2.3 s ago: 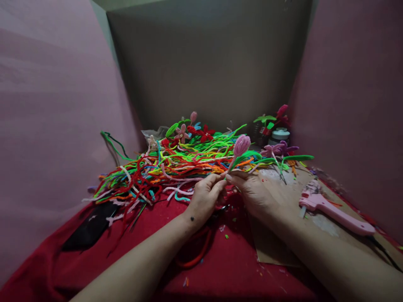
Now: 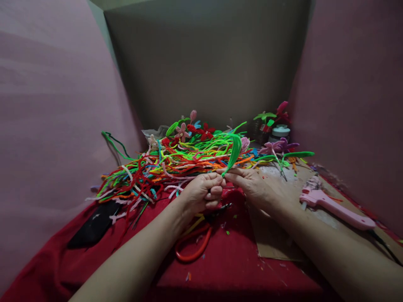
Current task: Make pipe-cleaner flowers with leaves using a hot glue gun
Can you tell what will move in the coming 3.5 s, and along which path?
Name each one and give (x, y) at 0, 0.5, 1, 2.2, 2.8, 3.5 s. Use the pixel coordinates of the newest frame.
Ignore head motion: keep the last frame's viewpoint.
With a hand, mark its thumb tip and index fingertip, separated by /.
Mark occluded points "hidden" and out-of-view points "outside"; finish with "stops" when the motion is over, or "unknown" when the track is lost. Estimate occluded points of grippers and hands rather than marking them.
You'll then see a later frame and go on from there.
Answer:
left hand: (225, 178)/(223, 184) (229, 180)/(230, 183) (228, 180)/(224, 189) (229, 185)/(228, 192) (228, 178)/(224, 189) (229, 180)/(229, 187)
right hand: (226, 176)/(224, 184) (230, 179)/(226, 187) (229, 179)/(225, 186) (230, 182)/(226, 176) (225, 177)/(223, 175) (227, 176)/(224, 181)

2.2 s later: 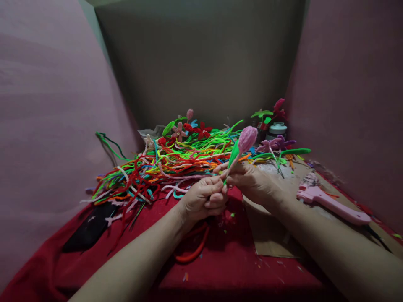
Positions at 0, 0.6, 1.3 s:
pink pipe-cleaner tulip with green leaf: (239, 152) (233, 152) (231, 151)

